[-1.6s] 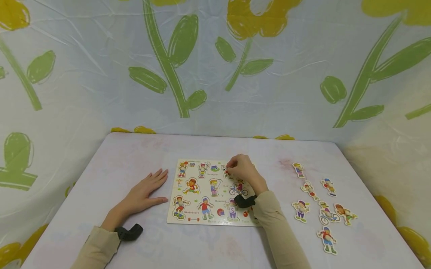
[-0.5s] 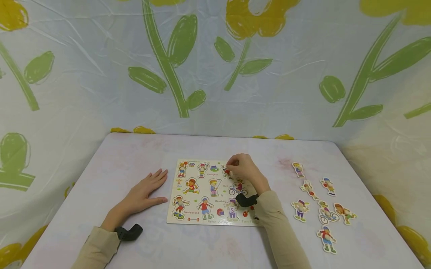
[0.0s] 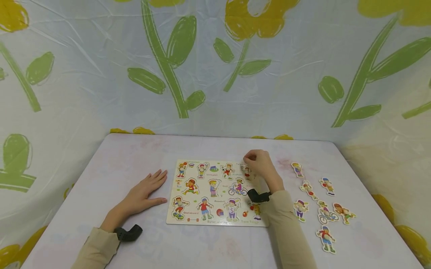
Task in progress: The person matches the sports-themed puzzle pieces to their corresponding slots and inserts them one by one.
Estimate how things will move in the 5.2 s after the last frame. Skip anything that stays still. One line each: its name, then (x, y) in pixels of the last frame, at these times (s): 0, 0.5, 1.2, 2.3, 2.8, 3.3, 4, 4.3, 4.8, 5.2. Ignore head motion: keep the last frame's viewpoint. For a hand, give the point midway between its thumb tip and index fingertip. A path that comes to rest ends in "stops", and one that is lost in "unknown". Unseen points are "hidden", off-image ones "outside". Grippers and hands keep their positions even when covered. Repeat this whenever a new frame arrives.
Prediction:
golfer puzzle piece: (297, 170) (297, 170) (297, 170) (295, 169) (291, 165) (276, 157) (248, 158) (235, 162) (219, 172) (214, 184)
right hand: (251, 159) (273, 155) (303, 161) (303, 167) (298, 162) (283, 154) (253, 154) (240, 159) (225, 170) (218, 183)

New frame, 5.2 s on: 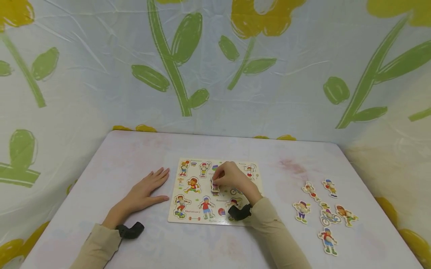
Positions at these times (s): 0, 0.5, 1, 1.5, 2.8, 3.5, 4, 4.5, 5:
baseball player puzzle piece: (302, 211) (302, 211) (302, 211) (302, 211) (302, 211) (302, 211) (301, 211) (300, 211) (295, 203)
right hand: (220, 182) (221, 187) (220, 187) (223, 182) (306, 192) (306, 211) (307, 211) (306, 210) (301, 203)

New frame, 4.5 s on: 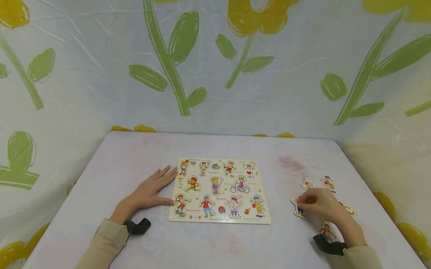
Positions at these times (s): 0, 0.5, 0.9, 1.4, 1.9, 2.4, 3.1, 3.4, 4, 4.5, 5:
baseball player puzzle piece: (299, 207) (294, 200) (288, 193) (278, 186) (269, 180) (258, 176) (242, 187) (236, 198) (234, 207) stops
right hand: (305, 206) (300, 199) (294, 192) (285, 185) (274, 180) (263, 176) (247, 187) (243, 198) (239, 207) (238, 209) (248, 207)

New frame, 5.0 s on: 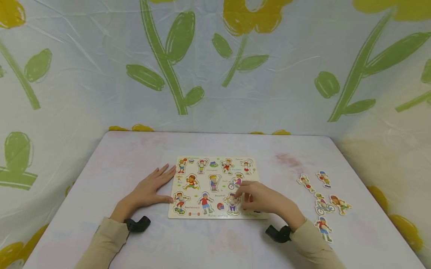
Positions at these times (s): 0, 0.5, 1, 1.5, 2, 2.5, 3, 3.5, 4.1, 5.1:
roller skater puzzle piece: (323, 229) (323, 229) (323, 229) (323, 229) (323, 228) (320, 226) (306, 210) (286, 193) (260, 181) (219, 187)
right hand: (246, 203) (286, 197) (319, 207) (326, 225) (327, 227) (325, 226) (311, 211) (291, 195) (265, 183) (224, 189)

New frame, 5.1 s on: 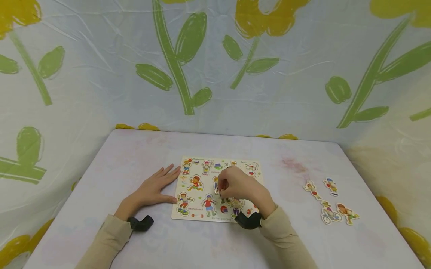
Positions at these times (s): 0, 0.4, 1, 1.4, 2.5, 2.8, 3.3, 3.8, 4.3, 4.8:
roller skater puzzle piece: (224, 190) (214, 199) (209, 205) stops
right hand: (229, 193) (219, 201) (215, 206) (215, 207) (257, 188) (273, 184) (301, 178) (318, 188) stops

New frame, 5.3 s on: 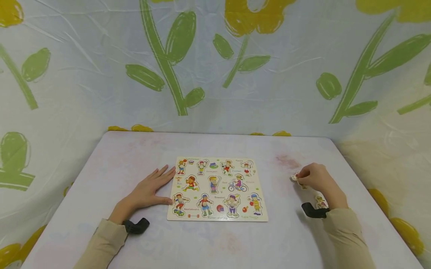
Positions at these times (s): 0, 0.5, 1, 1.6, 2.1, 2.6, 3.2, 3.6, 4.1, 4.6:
tennis player puzzle piece: (300, 179) (286, 172) (273, 166) (256, 164) (248, 168) stops
right hand: (305, 180) (293, 173) (280, 166) (264, 165) (254, 168) (253, 169) (253, 168) (253, 166) (276, 162) (303, 166)

